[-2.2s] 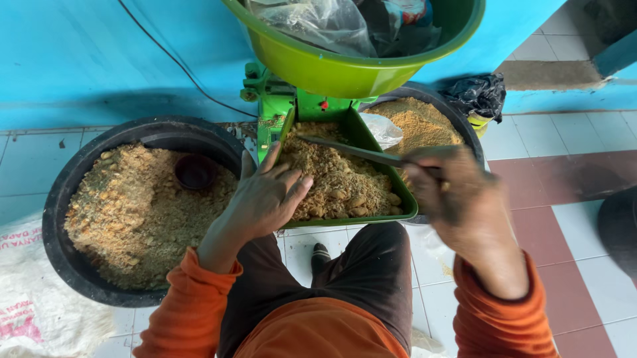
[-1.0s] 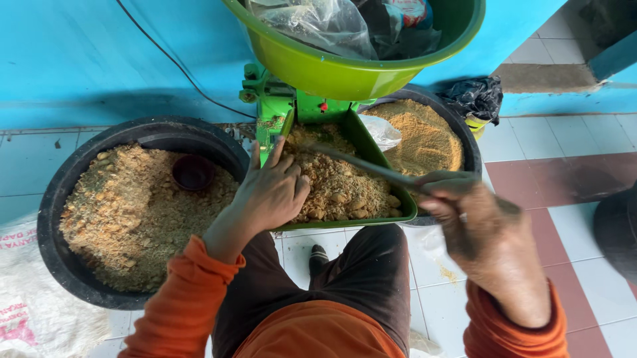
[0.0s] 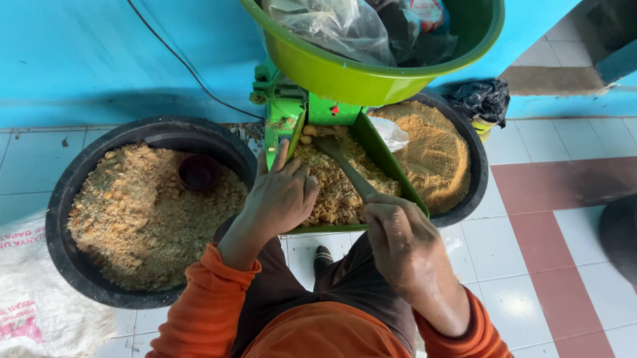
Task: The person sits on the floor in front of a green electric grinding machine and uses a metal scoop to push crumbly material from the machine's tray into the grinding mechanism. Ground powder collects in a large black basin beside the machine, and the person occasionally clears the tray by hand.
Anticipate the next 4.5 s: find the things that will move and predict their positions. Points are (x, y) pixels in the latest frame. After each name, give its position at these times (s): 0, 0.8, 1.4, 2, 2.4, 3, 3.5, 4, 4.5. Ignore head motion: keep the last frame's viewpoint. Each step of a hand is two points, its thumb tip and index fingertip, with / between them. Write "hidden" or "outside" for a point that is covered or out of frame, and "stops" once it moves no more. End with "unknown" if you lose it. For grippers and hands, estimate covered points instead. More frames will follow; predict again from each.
long flat scoop: (351, 173) (350, 175) (345, 166) (343, 158) (390, 175) (381, 169) (401, 172) (388, 174) (365, 155)
right hand: (364, 207)/(369, 201) (371, 218)/(378, 213) (359, 206)/(364, 203) (352, 192)/(354, 187) (424, 215)/(428, 207) (414, 199)/(417, 191) (452, 214)/(456, 202) (426, 203)/(431, 199) (381, 187)/(385, 182)

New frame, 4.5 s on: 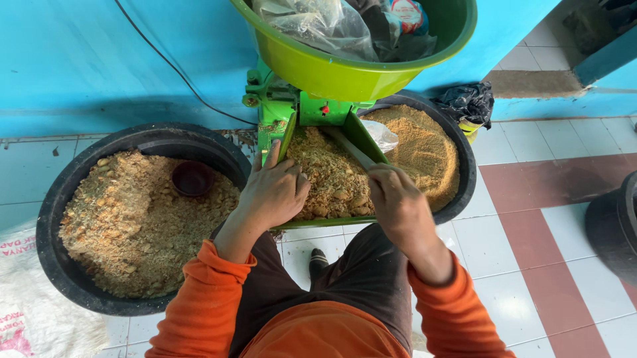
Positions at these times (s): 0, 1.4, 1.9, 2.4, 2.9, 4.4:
long flat scoop: (354, 151) (354, 151) (376, 164) (356, 153) (338, 153) (361, 154)
left hand: (304, 184)/(292, 184) (307, 180)/(294, 177) (307, 180)/(295, 176) (308, 179)/(295, 176) (305, 182)/(298, 177) (306, 186)/(300, 171)
right hand: (372, 182)/(374, 176) (370, 179)/(370, 171) (417, 198)/(418, 185) (379, 187)/(379, 177) (351, 184)/(351, 173) (383, 184)/(387, 180)

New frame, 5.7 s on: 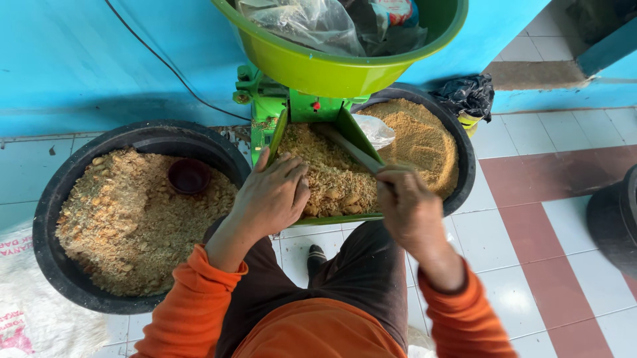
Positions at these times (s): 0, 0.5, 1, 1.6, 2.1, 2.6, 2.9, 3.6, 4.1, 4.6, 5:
long flat scoop: (355, 152) (343, 148) (332, 155) (338, 147) (362, 161) (325, 160) (323, 158) (367, 157) (352, 161) (335, 163) (355, 153)
left hand: (305, 186)/(300, 165) (301, 183)/(296, 177) (302, 182)/(295, 173) (304, 180)/(296, 180) (304, 185)/(297, 184) (304, 182)/(296, 179) (299, 177)/(291, 182) (274, 157)/(292, 160) (281, 148)/(296, 134) (289, 182)/(287, 172) (291, 184)/(288, 172)
right hand: (381, 181)/(384, 175) (357, 182)/(356, 170) (355, 192)/(354, 181) (351, 180)/(349, 169) (416, 186)/(420, 173) (351, 185)/(351, 176) (348, 190)/(350, 183) (396, 188)/(399, 179) (375, 194)/(375, 188) (358, 196)/(360, 190) (389, 190)/(389, 182)

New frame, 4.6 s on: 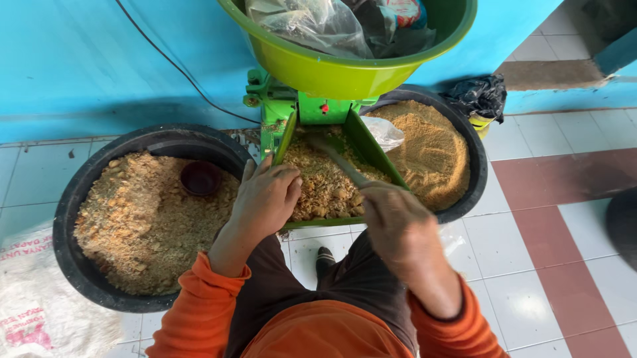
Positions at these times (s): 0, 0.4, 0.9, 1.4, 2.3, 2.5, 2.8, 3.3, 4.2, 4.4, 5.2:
long flat scoop: (343, 165) (363, 155) (356, 148) (343, 158) (354, 151) (393, 162) (462, 175) (387, 167) (349, 154) (366, 158) (362, 169)
left hand: (297, 184)/(296, 174) (300, 186)/(297, 174) (300, 187)/(297, 174) (301, 187)/(300, 174) (304, 188)/(300, 175) (318, 187)/(310, 170) (347, 192)/(345, 185) (317, 201)/(316, 171) (293, 193)/(299, 190) (293, 191)/(294, 188) (324, 195)/(313, 179)
right hand: (366, 198)/(369, 192) (398, 192)/(397, 184) (374, 175)/(369, 168) (365, 189)/(364, 181) (370, 174)/(368, 166) (447, 182)/(458, 177) (538, 189)/(566, 188) (421, 195)/(436, 187) (364, 182)/(369, 177) (399, 191)/(403, 187) (398, 196)/(401, 191)

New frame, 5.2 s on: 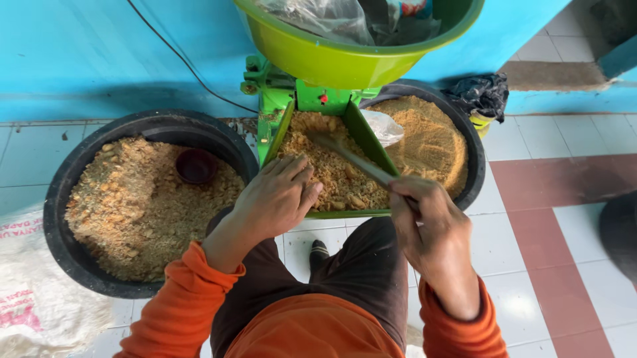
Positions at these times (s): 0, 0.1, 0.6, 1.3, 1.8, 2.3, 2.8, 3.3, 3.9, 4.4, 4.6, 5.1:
long flat scoop: (358, 162) (350, 164) (337, 158) (330, 158) (329, 149) (338, 144) (362, 155) (352, 148) (377, 159) (372, 160) (363, 154) (354, 151)
left hand: (319, 187)/(309, 170) (317, 188)/(307, 175) (320, 186)/(306, 173) (318, 187)/(307, 179) (314, 187)/(303, 187) (315, 187)/(304, 184) (317, 189)/(306, 185) (314, 189)/(303, 187) (315, 190)/(307, 183) stops
right hand: (394, 191)/(397, 186) (384, 192)/(390, 187) (349, 192)/(353, 185) (346, 192)/(349, 186) (337, 191)/(339, 181) (352, 180)/(352, 169) (379, 185)/(380, 178) (367, 181)/(367, 175) (415, 194)/(420, 184) (405, 194)/(410, 187) (388, 184)/(392, 180) (368, 183)/(369, 177)

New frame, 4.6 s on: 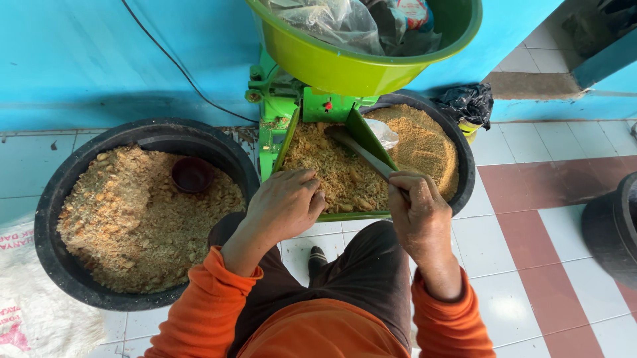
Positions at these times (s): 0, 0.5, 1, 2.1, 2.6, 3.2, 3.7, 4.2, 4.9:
long flat scoop: (369, 158) (359, 155) (381, 170) (365, 154) (383, 162) (346, 155) (367, 154) (414, 182) (355, 153)
right hand: (393, 187)/(398, 183) (373, 186)/(375, 180) (410, 195)/(417, 189) (393, 185)/(394, 178) (431, 191)/(437, 182) (364, 189)/(371, 182) (401, 183)/(404, 174) (465, 209)/(468, 194) (372, 188)/(375, 181)

